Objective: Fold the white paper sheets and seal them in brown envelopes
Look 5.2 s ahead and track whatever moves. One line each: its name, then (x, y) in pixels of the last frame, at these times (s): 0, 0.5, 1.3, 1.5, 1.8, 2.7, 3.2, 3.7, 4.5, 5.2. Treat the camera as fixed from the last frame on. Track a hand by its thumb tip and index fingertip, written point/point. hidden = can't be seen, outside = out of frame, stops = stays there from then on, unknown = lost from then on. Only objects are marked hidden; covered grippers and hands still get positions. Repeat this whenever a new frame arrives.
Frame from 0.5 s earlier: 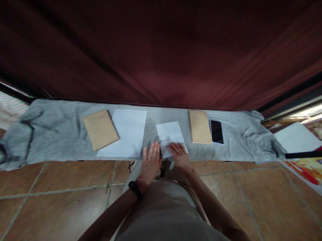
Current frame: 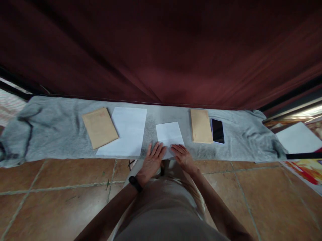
folded white paper sheet: (170, 139) (170, 137) (169, 134) (169, 134) (169, 134) (169, 133) stops
left hand: (159, 157)/(166, 148) (160, 154)/(163, 150) (159, 140)/(160, 143) (159, 140)/(159, 142) (159, 139)/(158, 141) (161, 137)/(159, 133) (159, 135)/(159, 133) (159, 132)/(159, 130) (160, 132)/(160, 130) (163, 137)/(164, 131)
right hand: (176, 155)/(170, 150) (182, 150)/(179, 147) (182, 138)/(181, 138) (182, 138)/(181, 136) (181, 136)/(181, 134) (180, 133)/(181, 132) (182, 132)/(181, 130) (181, 133)/(180, 131) (173, 141)/(172, 132) (172, 143)/(173, 133)

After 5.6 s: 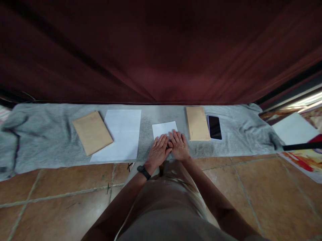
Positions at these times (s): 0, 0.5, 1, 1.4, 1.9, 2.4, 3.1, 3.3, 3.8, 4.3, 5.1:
left hand: (171, 149)/(169, 138) (170, 152)/(167, 139) (170, 152)/(166, 139) (169, 152)/(165, 139) (165, 145)/(164, 135) (166, 138)/(166, 130) (158, 138)/(156, 128) (155, 137)/(153, 128) (157, 133)/(156, 130) (157, 128)/(157, 126) (153, 138)/(150, 129)
right hand: (169, 143)/(169, 133) (170, 142)/(170, 133) (169, 139)/(167, 131) (169, 137)/(168, 129) (172, 137)/(171, 129) (171, 136)/(171, 129) (172, 134)/(172, 126) (174, 134)/(174, 127) (175, 135)/(174, 127) (169, 134)/(165, 126) (177, 140)/(176, 136)

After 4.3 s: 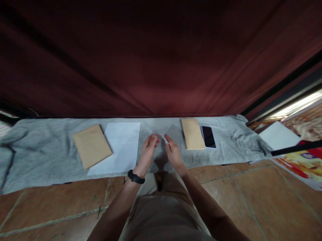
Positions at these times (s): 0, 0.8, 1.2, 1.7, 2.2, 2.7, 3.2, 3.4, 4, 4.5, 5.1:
folded white paper sheet: (161, 137) (161, 147) stops
left hand: (155, 138)/(156, 137) (151, 149)/(149, 140) (151, 148)/(148, 140) (166, 164)/(165, 153) (168, 158)/(167, 149) (160, 153)/(156, 144) (162, 154)/(156, 143) (161, 154)/(157, 143) (162, 154)/(157, 143) (169, 156)/(171, 149) (158, 161)/(155, 150)
right hand: (167, 144)/(163, 137) (175, 150)/(173, 146) (166, 154)/(164, 146) (168, 151)/(166, 144) (169, 149)/(168, 141) (170, 149)/(169, 141) (170, 152)/(167, 144) (168, 154)/(165, 147) (170, 153)/(168, 146) (172, 161)/(170, 154) (174, 163)/(171, 155)

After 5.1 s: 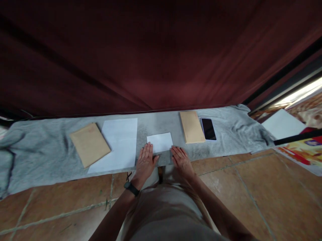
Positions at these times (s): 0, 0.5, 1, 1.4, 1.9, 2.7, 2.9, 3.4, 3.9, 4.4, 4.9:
folded white paper sheet: (160, 143) (160, 143) (157, 143) (162, 134) (161, 144) (160, 142) (161, 141) (161, 143) (162, 143) (160, 144) (159, 145)
left hand: (157, 156)/(153, 145) (169, 160)/(169, 150) (165, 149)/(167, 144) (155, 134)/(154, 137) (153, 146)/(151, 148) (150, 148)/(151, 148) (157, 148)/(158, 143) (160, 148)/(159, 139) (161, 149)/(160, 139) (166, 158)/(165, 147) (165, 162)/(164, 150)
right hand: (173, 158)/(170, 149) (175, 151)/(174, 146) (171, 146)/(168, 144) (172, 144)/(169, 140) (173, 146)/(172, 146) (163, 152)/(160, 144) (163, 152)/(160, 144) (166, 156)/(166, 145) (167, 148)/(167, 139) (166, 146)/(166, 138) (169, 147)/(169, 139)

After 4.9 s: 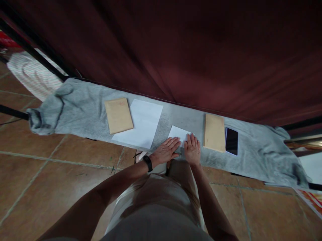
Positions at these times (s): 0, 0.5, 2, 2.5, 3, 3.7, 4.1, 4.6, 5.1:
brown envelope: (119, 115) (119, 115) (118, 115) (111, 116) (102, 117) (159, 127) (163, 130) (166, 135) (167, 145)
left hand: (179, 156)/(180, 144) (175, 155)/(175, 142) (120, 124)/(110, 124) unknown
right hand: (186, 143)/(188, 135) (182, 144)/(183, 135) (178, 145)/(179, 137) (179, 145)/(179, 137) (179, 145)/(179, 137) (175, 141)/(172, 137) (175, 142)/(172, 140) (181, 144)/(178, 143) (187, 152)/(182, 151)

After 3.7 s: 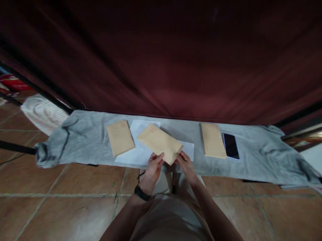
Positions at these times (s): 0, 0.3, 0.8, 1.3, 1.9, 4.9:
brown envelope: (160, 143) (164, 145) (167, 149) (170, 159) (172, 165) (184, 191)
left hand: (165, 154)/(161, 154) (165, 155)/(161, 154) (172, 168)/(169, 157) (170, 169)/(178, 151) (171, 174)/(179, 156) (177, 202)/(194, 186)
right hand: (176, 154)/(173, 151) (176, 155)/(173, 153) (183, 156)/(179, 156) (189, 163)/(184, 163) (194, 164)/(191, 164) unknown

